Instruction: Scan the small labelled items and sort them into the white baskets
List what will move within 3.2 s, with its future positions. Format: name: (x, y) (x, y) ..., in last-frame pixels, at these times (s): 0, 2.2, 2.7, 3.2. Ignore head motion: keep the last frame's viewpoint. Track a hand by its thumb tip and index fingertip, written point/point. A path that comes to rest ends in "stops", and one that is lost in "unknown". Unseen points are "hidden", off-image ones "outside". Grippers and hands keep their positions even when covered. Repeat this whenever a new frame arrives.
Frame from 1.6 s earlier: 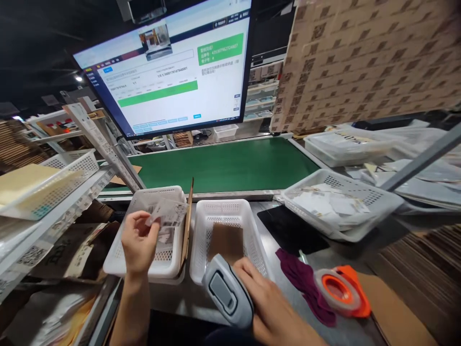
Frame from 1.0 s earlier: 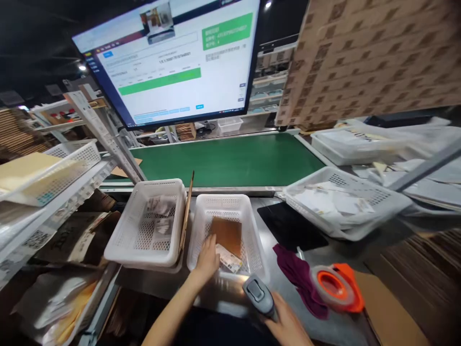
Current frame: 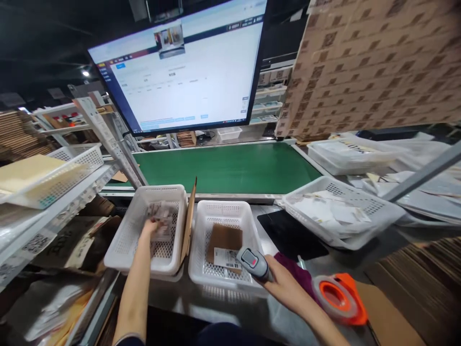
grey handheld barcode scanner: (253, 262) (238, 210) (284, 229) (268, 210)
small labelled clear bag: hidden (213, 183) (229, 248) (229, 248)
small labelled clear bag: hidden hidden (168, 214) (178, 186)
left hand: (165, 216)/(161, 221) (209, 183)/(214, 183) (167, 200)/(163, 204) (171, 188)/(174, 188)
right hand: (257, 276)/(257, 272) (254, 227)/(243, 215) (284, 239)/(290, 245) (260, 219)/(263, 219)

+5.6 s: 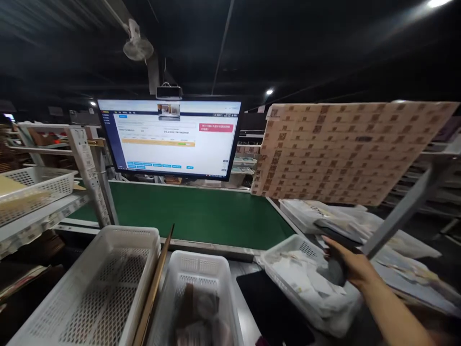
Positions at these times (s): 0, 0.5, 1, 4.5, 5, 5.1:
grey handheld barcode scanner: hidden (244, 328) outside (240, 302) (240, 298) (225, 286)
small labelled clear bag: (198, 334) (209, 339) (219, 343) hidden hidden hidden
white perforated basket: (97, 288) (97, 288) (97, 288) (199, 308) (191, 314) (191, 314)

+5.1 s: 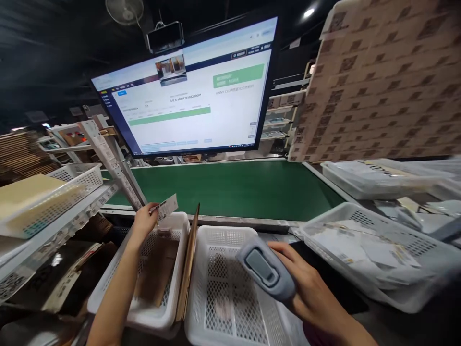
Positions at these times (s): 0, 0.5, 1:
grey handheld barcode scanner: (265, 268) (255, 289) (258, 290)
left hand: (155, 210)/(158, 206) (206, 218)/(209, 205) (163, 237)/(164, 236)
right hand: (278, 278)/(257, 251) (284, 308)/(255, 273) (290, 316)/(262, 292)

